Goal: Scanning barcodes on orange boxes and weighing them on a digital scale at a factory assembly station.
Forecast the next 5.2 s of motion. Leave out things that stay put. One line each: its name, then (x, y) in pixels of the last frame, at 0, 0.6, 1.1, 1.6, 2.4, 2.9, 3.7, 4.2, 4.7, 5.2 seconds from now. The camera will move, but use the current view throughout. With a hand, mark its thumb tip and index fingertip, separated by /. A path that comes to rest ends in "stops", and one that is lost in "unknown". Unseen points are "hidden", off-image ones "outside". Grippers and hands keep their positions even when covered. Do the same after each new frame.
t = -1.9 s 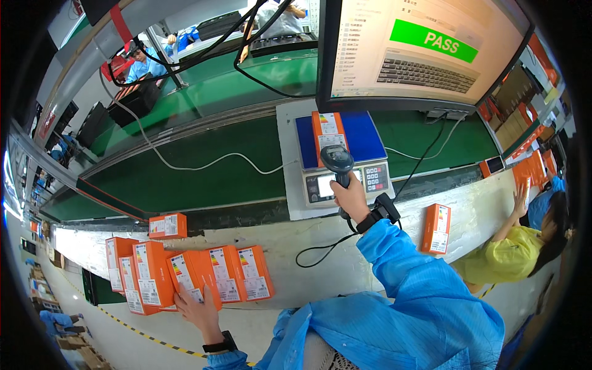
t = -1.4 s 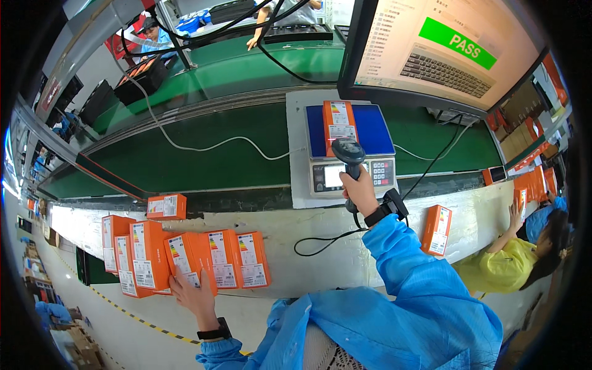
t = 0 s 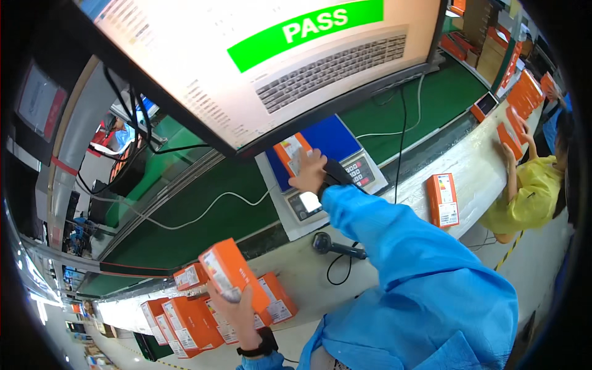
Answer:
black handheld barcode scanner: (333, 246) (333, 246) (333, 246) (324, 226) (322, 173) (322, 175) (323, 174) (325, 178) (322, 173) (321, 172)
orange box with white label: (296, 155) (453, 193) (445, 194) stops
orange box with white label: (233, 276) (297, 146) (298, 152) stops
left hand: (246, 287)/(213, 277) (307, 145)/(272, 143) (282, 193)/(258, 186) (277, 303)/(246, 303) (279, 303)/(251, 304) (278, 303)/(251, 304) unknown
right hand: (295, 183)/(307, 149) (447, 229)/(463, 197) (399, 228)/(405, 206) (330, 241)/(331, 228) (321, 188)/(327, 182) (320, 190)/(327, 186) stops

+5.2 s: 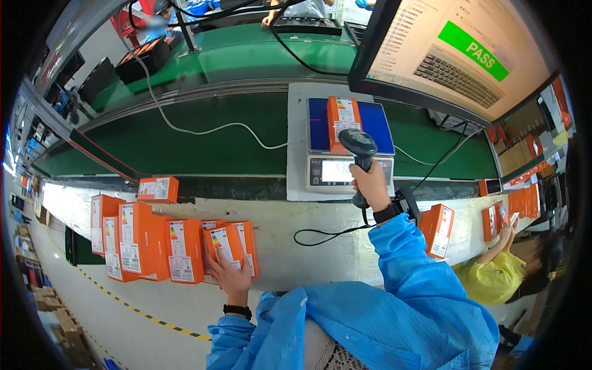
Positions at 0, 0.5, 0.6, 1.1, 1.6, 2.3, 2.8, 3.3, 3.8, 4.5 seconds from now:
black handheld barcode scanner: (361, 153) (368, 163) (368, 163) (368, 162) (363, 156) (352, 163) (344, 161) (325, 189) (315, 234) (315, 234)
orange box with white label: (344, 123) (344, 123) (344, 123) (344, 123) (344, 123) (344, 123) (344, 123) (344, 123) (344, 123) (393, 192)
orange box with white label: (225, 248) (225, 248) (225, 249) (225, 250) (224, 249) (225, 249) (224, 248) (221, 247) (225, 249) (320, 132)
right hand: (351, 167)/(355, 168) (359, 176)/(362, 178) (358, 177)/(361, 178) (357, 177)/(361, 178) (350, 170)/(355, 171) (343, 174)/(348, 174) (339, 176)/(345, 173) (327, 206)/(334, 195) (320, 232)/(333, 212) (394, 225)/(405, 193)

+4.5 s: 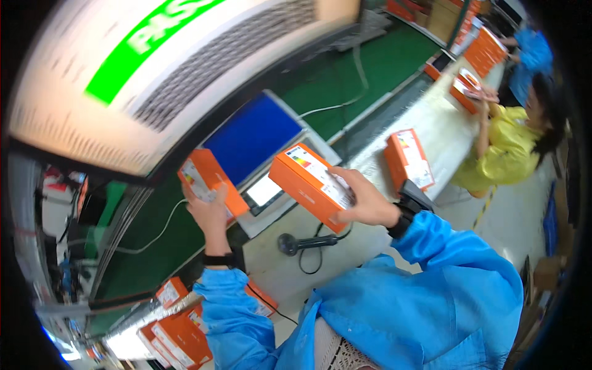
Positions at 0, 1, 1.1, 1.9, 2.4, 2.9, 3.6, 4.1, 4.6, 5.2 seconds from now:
black handheld barcode scanner: (301, 243) (299, 243) (301, 238) (264, 163) (267, 166) (267, 168) stops
orange box with white label: (313, 185) (414, 155) stops
orange box with white label: (213, 185) (230, 152) stops
left hand: (222, 186)/(185, 182) (228, 259)/(205, 259) (241, 284)/(217, 287) (290, 296)/(261, 300) (272, 289)/(246, 295) (271, 289)/(247, 294) unknown
right hand: (335, 217)/(332, 169) (318, 244)/(314, 224) (314, 249)/(309, 233) (263, 189)/(265, 174) (266, 191)/(269, 179) (266, 192)/(269, 182) (268, 190)/(271, 181) (266, 193)/(271, 183) (269, 194)/(275, 188) (270, 194)/(276, 187)

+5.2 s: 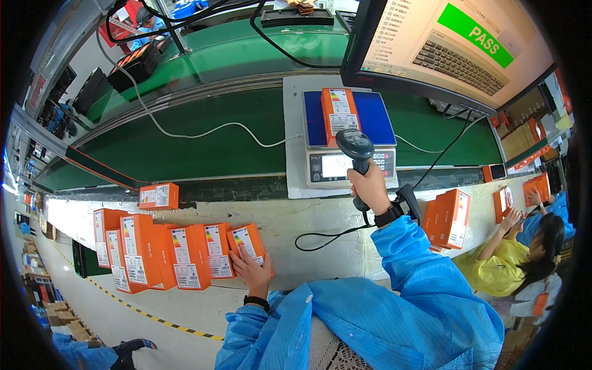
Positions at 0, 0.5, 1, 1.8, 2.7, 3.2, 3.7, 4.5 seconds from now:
black handheld barcode scanner: (357, 154) (358, 153) (354, 157) (353, 161) (322, 220) (334, 222) stops
orange box with white label: (340, 116) (340, 116) (340, 116) (340, 116) (340, 116) (340, 116) (395, 186) (467, 214)
orange box with white label: (249, 249) (249, 249) (248, 249) (246, 248) (247, 252) (255, 243) (307, 126) (333, 117)
right hand: (350, 171)/(354, 170) (351, 171)/(355, 170) (344, 174)/(348, 169) (343, 180)/(349, 173) (321, 235)/(325, 218) (327, 144)/(354, 123) (392, 219)/(404, 187) (441, 225)/(463, 212)

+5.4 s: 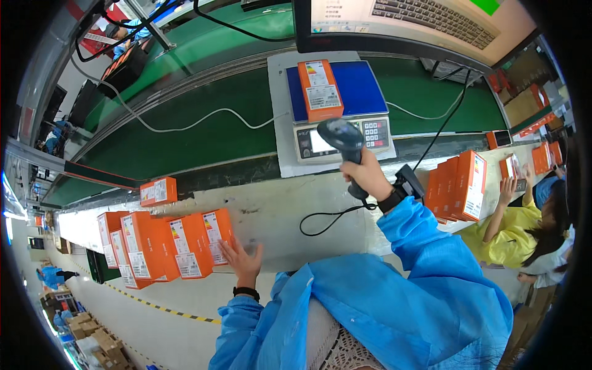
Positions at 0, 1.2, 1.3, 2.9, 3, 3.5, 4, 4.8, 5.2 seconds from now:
black handheld barcode scanner: (345, 145) (341, 126) (341, 126) (330, 197) (330, 197) (330, 197) (330, 197) (321, 190) (334, 120)
orange box with white label: (320, 90) (320, 90) (320, 90) (322, 93) (333, 112) (493, 187) (489, 185) hidden hidden
orange box with white label: (191, 246) (191, 246) (191, 246) (229, 164) (238, 143) (305, 90) (312, 86) stops
left hand: (259, 247)/(232, 235) (203, 244)/(181, 240) (202, 245)/(179, 241) (234, 170)/(201, 149) (242, 147)/(213, 125) (315, 87)/(286, 70) (326, 109)/(294, 82) (242, 202)/(227, 192) (247, 243)/(219, 234)
right hand: (342, 166)/(343, 156) (335, 143)/(341, 138) (335, 143)/(341, 138) (310, 123)/(330, 97) (325, 147)/(341, 114) (478, 220)/(499, 191) (454, 205)/(470, 184) (332, 208)/(329, 193) (331, 141)/(334, 137)

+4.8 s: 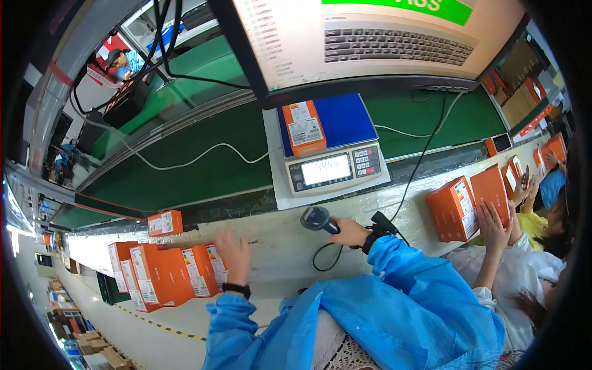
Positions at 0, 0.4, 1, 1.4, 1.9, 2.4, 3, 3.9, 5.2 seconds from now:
black handheld barcode scanner: (320, 221) (325, 154) stops
left hand: (246, 236)/(231, 227) (254, 274)/(226, 265) (265, 281)/(236, 270) (250, 273)/(227, 268) (243, 270)/(220, 267) stops
right hand: (332, 238)/(329, 223) (324, 175)/(327, 169) (322, 169)/(326, 163) (324, 174)/(328, 167) (324, 175)/(329, 170) (323, 176)/(329, 172) (321, 177)/(326, 170) (318, 169)/(320, 173) (319, 174)/(322, 171)

